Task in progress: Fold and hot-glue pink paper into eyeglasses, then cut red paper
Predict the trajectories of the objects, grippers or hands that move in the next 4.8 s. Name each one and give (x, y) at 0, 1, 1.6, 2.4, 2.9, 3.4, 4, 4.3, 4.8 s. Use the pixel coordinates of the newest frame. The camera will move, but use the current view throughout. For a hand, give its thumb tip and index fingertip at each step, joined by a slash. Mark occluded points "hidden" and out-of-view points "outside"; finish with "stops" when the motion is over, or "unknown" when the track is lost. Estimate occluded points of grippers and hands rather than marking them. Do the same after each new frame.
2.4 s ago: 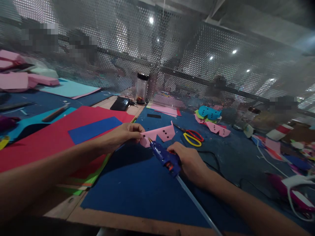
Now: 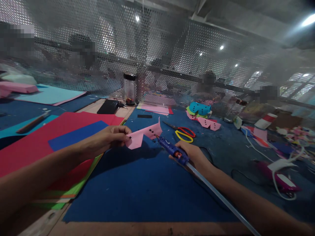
pink paper eyeglasses with black dots: (144, 132) (144, 132) (145, 134) (163, 142) (163, 142) (160, 144) (155, 141) (146, 133) (144, 132)
blue hot glue gun: (174, 151) (173, 151) (182, 141) (191, 130) (192, 131) (189, 132) (188, 133) (178, 144) (173, 149)
left hand: (132, 140)/(130, 139) (131, 139)/(130, 139) (133, 141)/(132, 140) (149, 147)/(149, 145) (150, 147)/(150, 146) (156, 145)/(152, 147) (156, 139)/(152, 142) (148, 131)/(143, 136) (145, 131)/(140, 133)
right hand: (175, 158)/(174, 154) (176, 159)/(173, 154) (174, 151)/(178, 146) (181, 139)/(181, 139) (180, 141)/(181, 139) (178, 142)/(180, 141) (178, 143)/(179, 143) (174, 155)/(175, 152) (171, 159)/(175, 158)

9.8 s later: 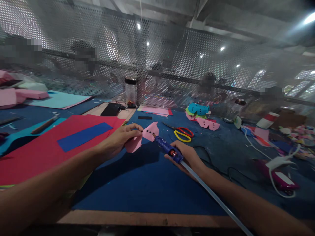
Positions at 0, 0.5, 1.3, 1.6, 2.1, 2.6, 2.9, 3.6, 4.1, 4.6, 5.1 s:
pink paper eyeglasses with black dots: (143, 134) (143, 134) (143, 133) (144, 135) (153, 149) (157, 144) (161, 140) (162, 141) (157, 129) stops
blue hot glue gun: (169, 149) (169, 150) (169, 150) (175, 141) (177, 135) (183, 133) (188, 130) (189, 130) (186, 134) (171, 147) (168, 149)
left hand: (144, 133)/(142, 133) (145, 133)/(142, 133) (145, 133)/(142, 132) (146, 134)/(143, 134) (155, 147)/(152, 146) (154, 143)/(151, 144) (150, 140)/(149, 142) (151, 143)/(148, 145) (148, 141)/(148, 140) (146, 142)/(146, 141) (147, 140)/(145, 141)
right hand: (169, 157)/(169, 152) (169, 157)/(169, 152) (168, 155)/(169, 150) (170, 150)/(173, 149) (168, 144)/(169, 143) (172, 140)/(175, 139) (178, 136)/(179, 136) (178, 136)/(180, 136) (175, 141)/(180, 139) (166, 155)/(170, 151) (163, 158)/(168, 153)

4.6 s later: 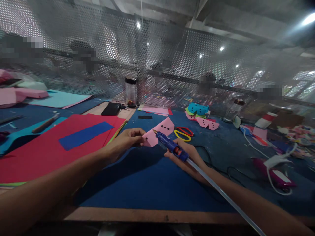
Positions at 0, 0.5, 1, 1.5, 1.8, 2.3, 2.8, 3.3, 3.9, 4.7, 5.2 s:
pink paper eyeglasses with black dots: (158, 129) (157, 131) (157, 132) (157, 132) (157, 131) (157, 130) (157, 129) (157, 129) (154, 125) (154, 125) (145, 116)
blue hot glue gun: (172, 146) (169, 148) (166, 151) (166, 150) (167, 149) (167, 150) (167, 151) (167, 151) (170, 148) (170, 147) (176, 138)
left hand: (147, 141)/(146, 140) (148, 139)/(146, 140) (149, 138)/(147, 141) (148, 139)/(146, 141) (148, 139)/(147, 141) (148, 139)/(147, 140) (149, 138)/(147, 140) (148, 139)/(147, 140) (146, 136)/(144, 136) (147, 135)/(145, 136) (141, 127)/(138, 126)
right hand: (166, 154)/(170, 150) (164, 157)/(169, 152) (163, 160)/(167, 154) (163, 160)/(168, 154) (164, 158)/(170, 154) (164, 159)/(169, 154) (164, 160)/(169, 155) (163, 159)/(168, 155) (166, 157)/(172, 153) (166, 157)/(172, 152) (173, 146)/(176, 147)

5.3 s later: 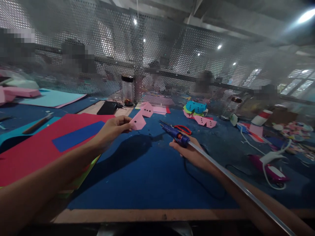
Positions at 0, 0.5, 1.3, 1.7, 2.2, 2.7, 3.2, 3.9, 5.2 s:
pink paper eyeglasses with black dots: (141, 114) (137, 113) (143, 119) (148, 123) (150, 129) stops
blue hot glue gun: (175, 134) (175, 135) (178, 140) (167, 145) (162, 151) stops
left hand: (138, 126)/(136, 125) (132, 123)/(131, 122) (136, 130)/(134, 132) (140, 134)/(138, 136) (141, 137)/(140, 140) stops
right hand: (171, 143)/(175, 145) (171, 143)/(175, 146) (170, 147)/(175, 148) (164, 154)/(172, 153) (159, 159)/(166, 155) (159, 160)/(165, 157) (162, 161)/(164, 157) stops

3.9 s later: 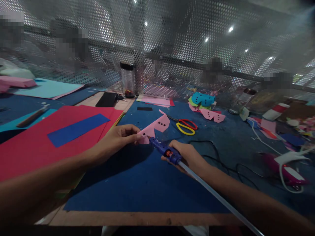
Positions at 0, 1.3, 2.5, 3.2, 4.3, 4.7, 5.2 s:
pink paper eyeglasses with black dots: (153, 127) (153, 126) (132, 105) (135, 110) (138, 112) (141, 117) (145, 121)
blue hot glue gun: (165, 150) (166, 150) (174, 143) (173, 148) (175, 147) (178, 156) (176, 157)
left hand: (145, 136)/(143, 139) (144, 135)/(142, 138) (126, 117)/(124, 118) (129, 120)/(127, 122) (131, 122)/(129, 124) (131, 126)/(130, 128) (135, 128)/(135, 130)
right hand: (166, 159)/(169, 154) (165, 159)/(170, 154) (171, 153)/(178, 154) (171, 158)/(180, 156) (170, 154)/(177, 154) (175, 160)/(175, 156) (169, 160)/(174, 156)

